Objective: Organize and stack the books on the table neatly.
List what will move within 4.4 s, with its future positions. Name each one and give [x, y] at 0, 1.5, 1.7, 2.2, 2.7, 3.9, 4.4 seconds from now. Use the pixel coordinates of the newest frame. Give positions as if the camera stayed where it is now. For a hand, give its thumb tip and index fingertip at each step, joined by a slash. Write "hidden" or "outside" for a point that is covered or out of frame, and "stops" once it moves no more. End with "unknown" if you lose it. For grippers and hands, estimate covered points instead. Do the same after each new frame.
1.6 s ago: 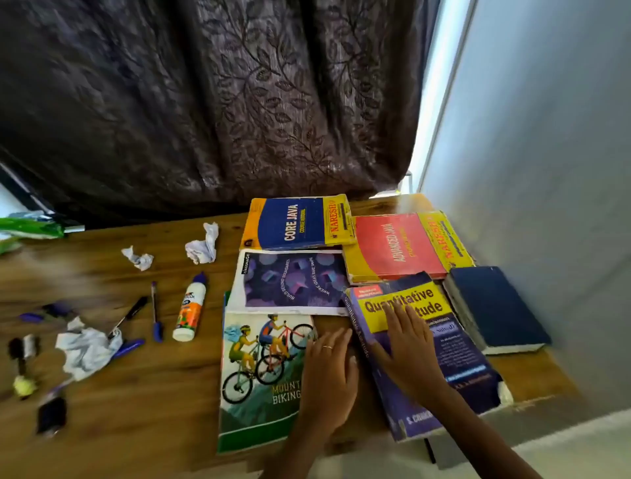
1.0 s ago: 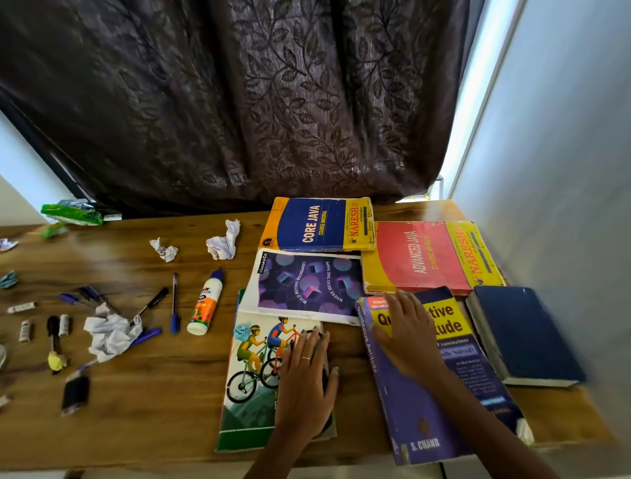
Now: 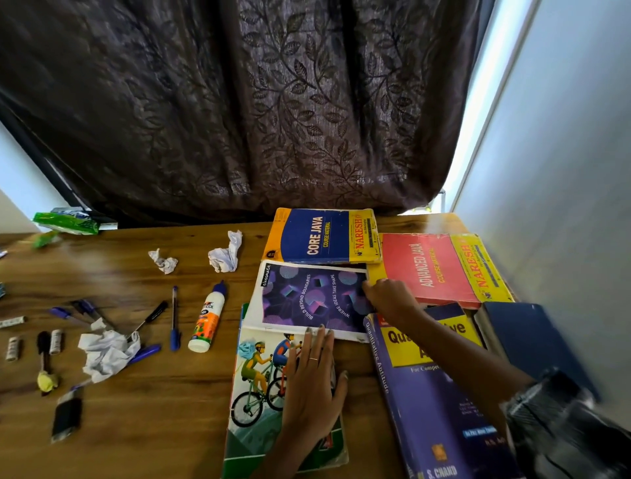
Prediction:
red and yellow Advanced Java book: [437, 269] [345, 315] [333, 314] [312, 335] [305, 341] [310, 343] [310, 343]
blue and yellow Core Java book: [323, 235] [323, 235] [323, 235] [323, 235] [323, 235] [312, 231] [312, 251]
left hand: [346, 367]/[329, 325] [320, 346]/[308, 347] [300, 340]/[292, 331] [256, 306]/[233, 292] [293, 304]/[270, 269] [302, 308]/[288, 278] [279, 292]/[261, 270]
right hand: [374, 292]/[372, 284] [318, 354]/[316, 332] [361, 385]/[348, 318] [279, 407]/[279, 340] [273, 366]/[271, 370] [349, 231]/[346, 233] [328, 265]/[329, 266]

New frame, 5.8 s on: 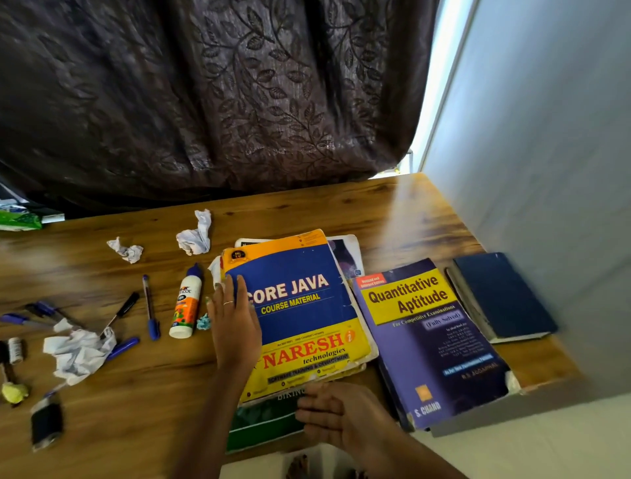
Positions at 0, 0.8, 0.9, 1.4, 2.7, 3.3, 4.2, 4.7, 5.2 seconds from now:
blue and yellow Core Java book: [294, 311] [234, 366] stops
purple Quantitative Aptitude book: [429, 339] [416, 336] [415, 335] [414, 340] [385, 277] [300, 302] [287, 308] [292, 304] [292, 304]
left hand: [251, 301]/[235, 274] [362, 307]/[358, 276] [361, 309]/[357, 278] [371, 316]/[360, 280] [304, 279]/[302, 264] [261, 296]/[232, 270] [246, 306]/[232, 284] [280, 314]/[247, 284] [351, 397]/[330, 353]
right hand: [316, 392]/[303, 396] [481, 371]/[493, 358] [482, 372]/[493, 357] [493, 381]/[496, 378] [438, 307]/[455, 290] [334, 337]/[359, 322] [310, 338]/[338, 301] [363, 342]/[358, 331] [383, 437]/[373, 445]

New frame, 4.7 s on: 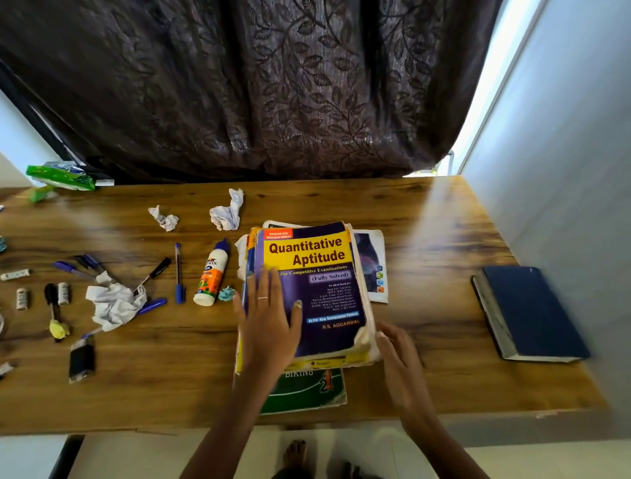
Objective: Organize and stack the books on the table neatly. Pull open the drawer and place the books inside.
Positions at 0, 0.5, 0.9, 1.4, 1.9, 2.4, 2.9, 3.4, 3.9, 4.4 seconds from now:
blue and yellow Core Java book: [314, 363] [314, 363] [314, 363] [314, 363] [314, 363] [314, 363] [314, 363] [314, 363] [245, 398] [235, 398]
wooden desk drawer: hidden [353, 431] [344, 419] [357, 427] outside outside outside outside stops
left hand: [297, 297]/[269, 264] [356, 387]/[340, 341] [344, 443]/[334, 388] outside/[329, 442] outside outside outside [284, 438]/[255, 392] [287, 370]/[238, 349] [291, 376]/[241, 347]
right hand: [375, 336]/[372, 324] [383, 432]/[372, 437] [389, 440]/[386, 429] outside/[393, 460] outside outside outside [395, 403]/[391, 385] [356, 328]/[365, 329] [338, 331]/[358, 333]

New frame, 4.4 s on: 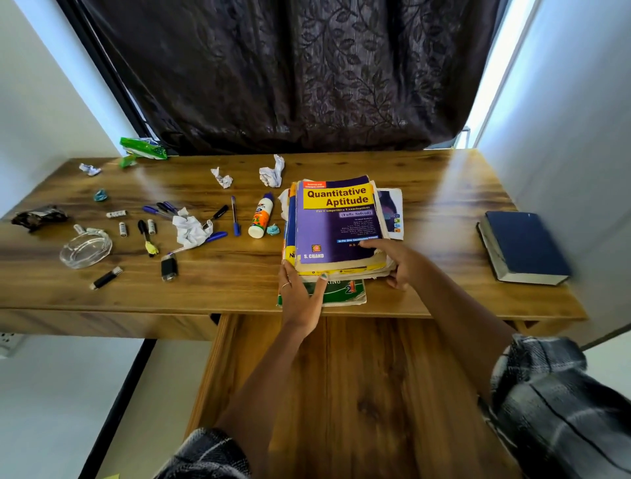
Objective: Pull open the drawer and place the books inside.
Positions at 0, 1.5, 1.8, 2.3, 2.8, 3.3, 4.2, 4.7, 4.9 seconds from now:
red and yellow Advanced Java book: hidden hidden hidden hidden [397, 334] [398, 348] hidden hidden hidden
blue and yellow Core Java book: [291, 249] [336, 269] [337, 272] [345, 335] [400, 350] [402, 363] [407, 327] [389, 340] [385, 342]
purple Quantitative Aptitude book: [338, 223] [395, 286] [396, 295] [409, 380] [395, 375] [396, 387] [406, 419] [404, 441] [404, 446]
left hand: [323, 275]/[286, 256] [359, 291]/[328, 279] [370, 295]/[335, 295] [379, 379]/[355, 346] [350, 392]/[332, 349] [358, 396]/[346, 360] [374, 393]/[364, 377] [367, 407]/[360, 405] [365, 418]/[351, 404]
right hand: [360, 244]/[376, 253] [429, 313]/[422, 315] [422, 321]/[418, 322] [429, 403]/[429, 377] [418, 403]/[424, 369] [440, 412]/[426, 363] [439, 409]/[432, 384] [421, 412]/[419, 406] [424, 433]/[422, 424]

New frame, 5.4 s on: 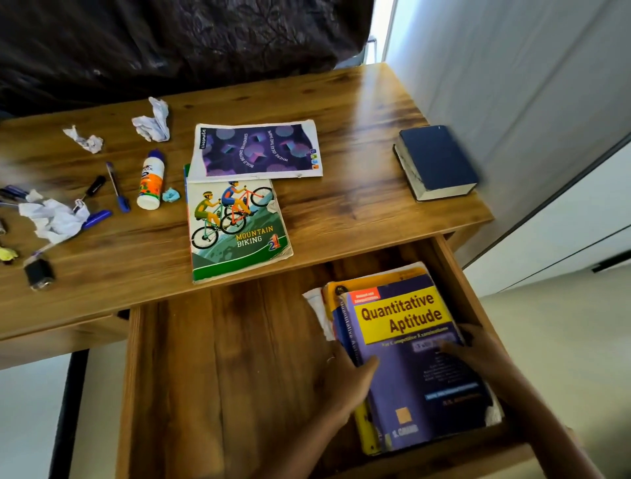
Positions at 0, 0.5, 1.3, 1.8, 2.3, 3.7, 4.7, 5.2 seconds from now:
blue and yellow Core Java book: [345, 321] [352, 323] [335, 334] stops
purple Quantitative Aptitude book: [416, 358] [419, 354] [407, 344] stops
purple and white Classmate notebook: [256, 150] [256, 150] [256, 150] [256, 150] [252, 149] [229, 209] [245, 222] [277, 233]
green Mountain Biking notebook: [237, 225] [237, 225] [237, 225] [237, 225] [237, 225] [237, 225] [270, 170] [240, 146]
left hand: [379, 355]/[356, 341] [377, 356]/[358, 340] [368, 359]/[339, 322] [273, 290]/[264, 266] [244, 254]/[221, 228] [206, 243]/[185, 221] [236, 237]/[222, 239] [264, 256]/[239, 243]
right hand: [434, 345]/[436, 339] [372, 325]/[374, 290] [358, 344]/[354, 310] [320, 234]/[317, 228] [299, 185]/[297, 164] [260, 235]/[273, 209] [299, 230]/[296, 218] [310, 214]/[307, 210]

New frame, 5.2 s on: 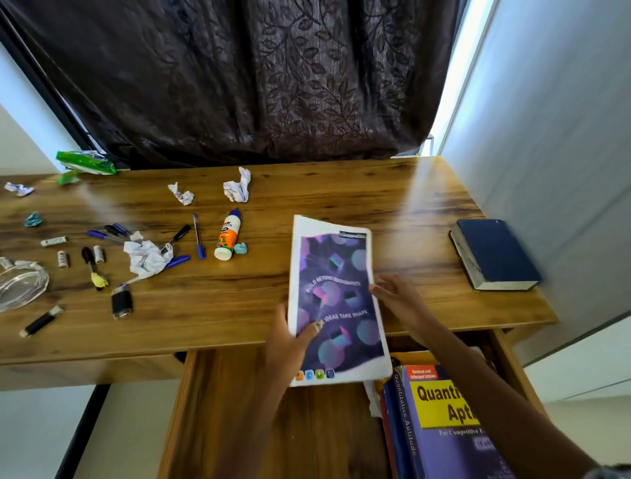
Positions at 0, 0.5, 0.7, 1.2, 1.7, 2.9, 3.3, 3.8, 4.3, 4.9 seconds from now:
purple and white Classmate notebook: [335, 301] [330, 345] [322, 378] [338, 459] [341, 464] stops
green Mountain Biking notebook: [314, 218] [307, 264] [319, 336] hidden hidden hidden hidden hidden hidden hidden
thick dark blue book: [495, 254] [495, 254] [495, 254] [495, 254] [495, 254] [491, 251] [481, 284] [365, 440] [355, 441] [352, 447]
left hand: [322, 322]/[299, 305] [311, 369]/[291, 344] [302, 380]/[283, 356] [308, 458]/[288, 438] [310, 462]/[291, 440] [361, 478]/[337, 427] [365, 477]/[344, 425] [352, 461]/[339, 418] [332, 430]/[336, 419] [330, 423]/[328, 406]
right hand: [368, 288]/[366, 283] [368, 329]/[366, 312] [348, 379]/[349, 356] [362, 451]/[365, 427] [360, 456]/[374, 397] [467, 281]/[507, 257] [457, 316]/[498, 292] outside/[387, 437] [358, 436]/[389, 401] [350, 441]/[374, 407]

